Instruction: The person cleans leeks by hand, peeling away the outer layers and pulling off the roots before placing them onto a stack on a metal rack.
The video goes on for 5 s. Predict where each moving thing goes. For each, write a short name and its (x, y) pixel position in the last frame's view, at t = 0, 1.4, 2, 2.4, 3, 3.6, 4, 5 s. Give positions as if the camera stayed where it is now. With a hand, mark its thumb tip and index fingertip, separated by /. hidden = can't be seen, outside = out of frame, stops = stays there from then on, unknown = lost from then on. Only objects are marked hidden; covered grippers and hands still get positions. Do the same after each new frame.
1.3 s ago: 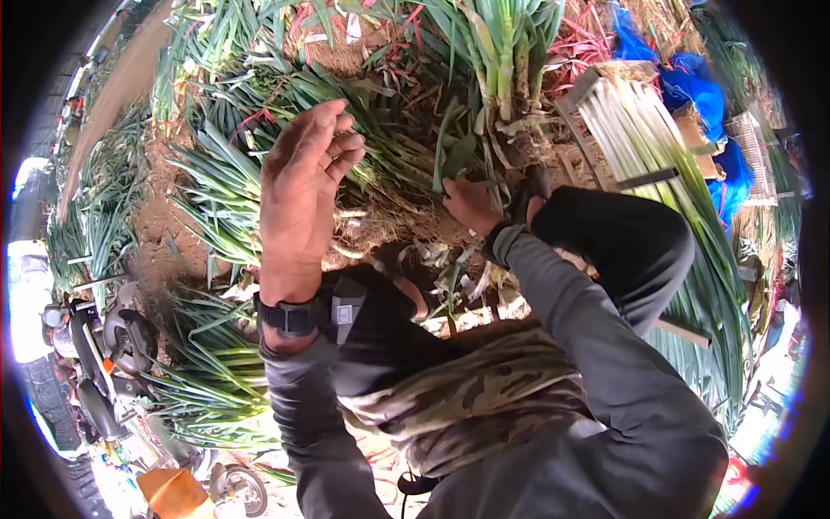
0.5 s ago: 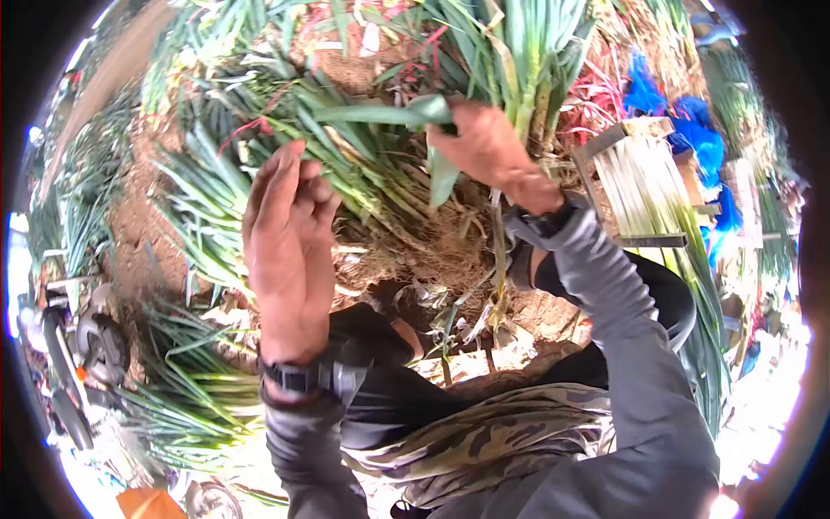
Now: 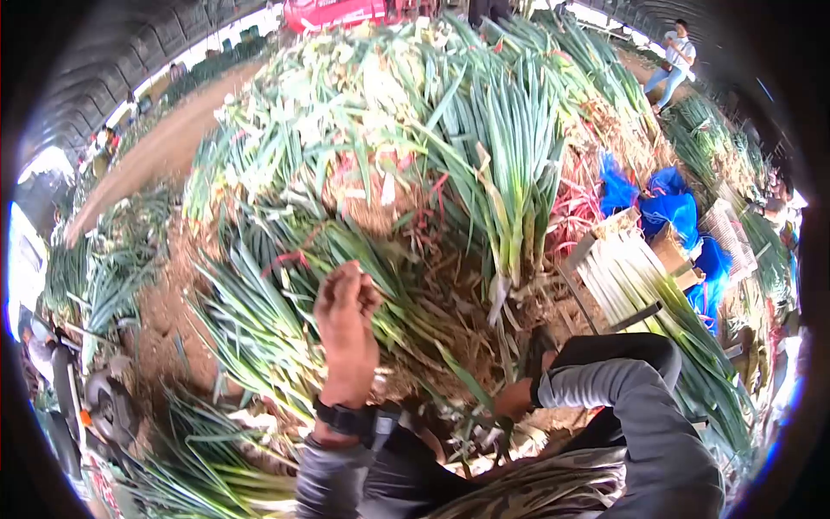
long leek with white stalk: hidden (383, 303) (432, 248) (402, 257) (413, 253) (368, 250) (367, 262) (350, 276)
green outer leek leaf: hidden hidden hidden hidden (462, 223) (480, 364) stops
left hand: (352, 270)/(352, 268) (352, 250)/(348, 246) (374, 257)/(384, 271) (371, 229)/(372, 225) (407, 231)/(400, 223) (346, 220)/(350, 208) (334, 220)/(357, 203) (316, 223)/(340, 203)
right hand: (515, 418)/(508, 414) (436, 349)/(443, 342) (559, 283)/(540, 282) (506, 350)/(501, 340) (452, 264)/(447, 257) (469, 325)/(465, 335) (420, 307)/(412, 330) (447, 374)/(438, 364)

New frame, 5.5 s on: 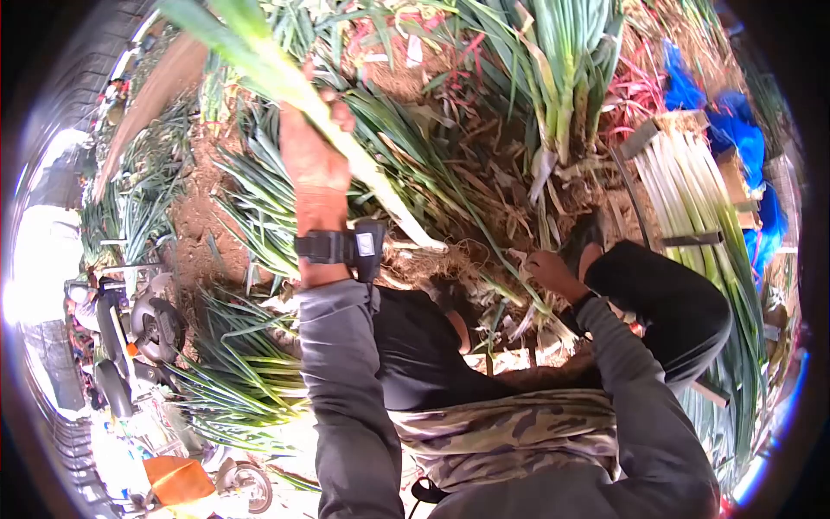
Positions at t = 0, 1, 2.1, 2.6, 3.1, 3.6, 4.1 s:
long leek with white stalk: (315, 110) (400, 110) (389, 125) (353, 125) (374, 128) (347, 135) (368, 135)
long green leek leaf: hidden hidden (548, 93) (509, 282) (508, 305) stops
left hand: (290, 85)/(313, 67) (360, 84)/(367, 80) (374, 90)/(363, 82) (340, 92)/(305, 92) (354, 92)/(337, 85) (322, 101)/(300, 90) (347, 91)/(333, 79)
right hand: (520, 262)/(520, 254) (422, 144)/(423, 116) (451, 151)/(447, 149) (496, 270)/(500, 249) (436, 198)/(438, 187) (499, 264)/(501, 254) (507, 226)/(510, 214)

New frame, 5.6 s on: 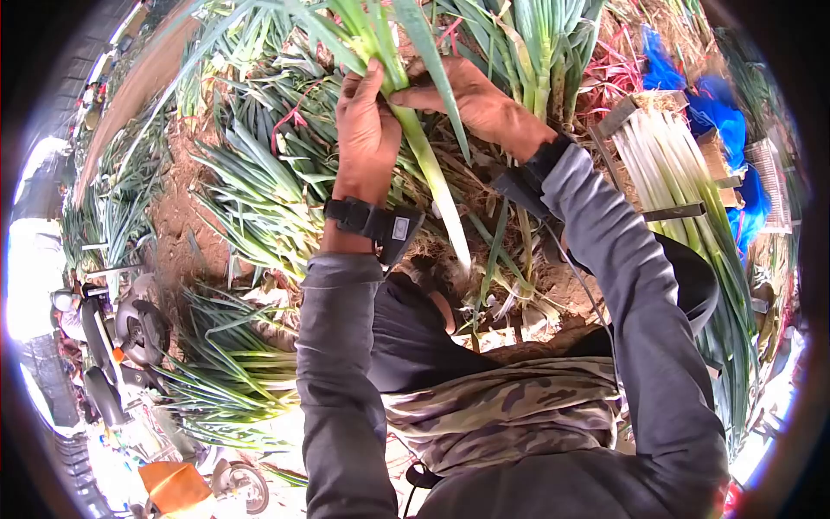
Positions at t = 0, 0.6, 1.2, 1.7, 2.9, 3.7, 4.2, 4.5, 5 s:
long leek with white stalk: (403, 114) (356, 108) (340, 110) (333, 111) (343, 113) (308, 125) (306, 128) (302, 136) (306, 138)
long green leek leaf: (434, 65) (593, 84) (490, 239) (483, 245) hidden hidden hidden hidden hidden
pale strip of leek skin: hidden hidden hidden (402, 173) (469, 232) (467, 217) (491, 235) stops
left hand: (374, 65)/(376, 54) (324, 67)/(313, 67) (302, 66)/(299, 60) (286, 71)/(303, 52) (290, 68)/(297, 67) (238, 94)/(243, 90) (238, 95)/(246, 94) (235, 100)/(240, 89) (229, 111)/(242, 102)
right hand: (401, 104)/(397, 87) (470, 153)/(463, 154) (484, 244)/(481, 229) (431, 176)/(427, 163) (486, 233)/(488, 233) (480, 221)/(483, 215) (492, 259)/(489, 242) (492, 198)/(483, 181) (522, 211)/(510, 210)

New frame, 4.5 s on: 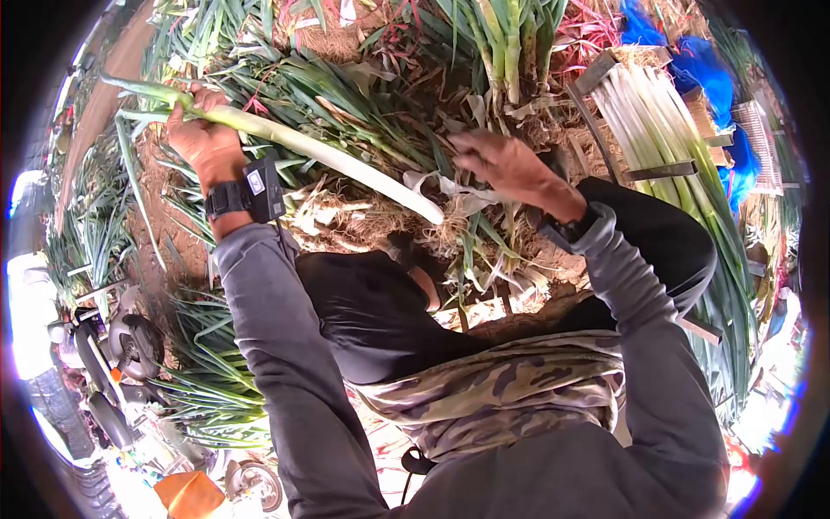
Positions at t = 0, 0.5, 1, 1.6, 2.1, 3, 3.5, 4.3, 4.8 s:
long leek with white stalk: (253, 125) (257, 126) (243, 133) (258, 129) (267, 127) (407, 26) outside outside outside
left hand: (179, 100)/(183, 88) (175, 113)/(187, 101) (170, 127)/(177, 124) (192, 134)/(200, 130) (214, 129)/(214, 134) (289, 35)/(325, 27) (462, 46)/(487, 62) (437, 49)/(422, 41) (416, 61)/(417, 41)
right hand: (460, 166)/(450, 148) (496, 178)/(484, 176) (462, 170)/(465, 128) (432, 196)/(420, 183) (556, 321)/(556, 317) outside outside outside (418, 3)/(447, 15)

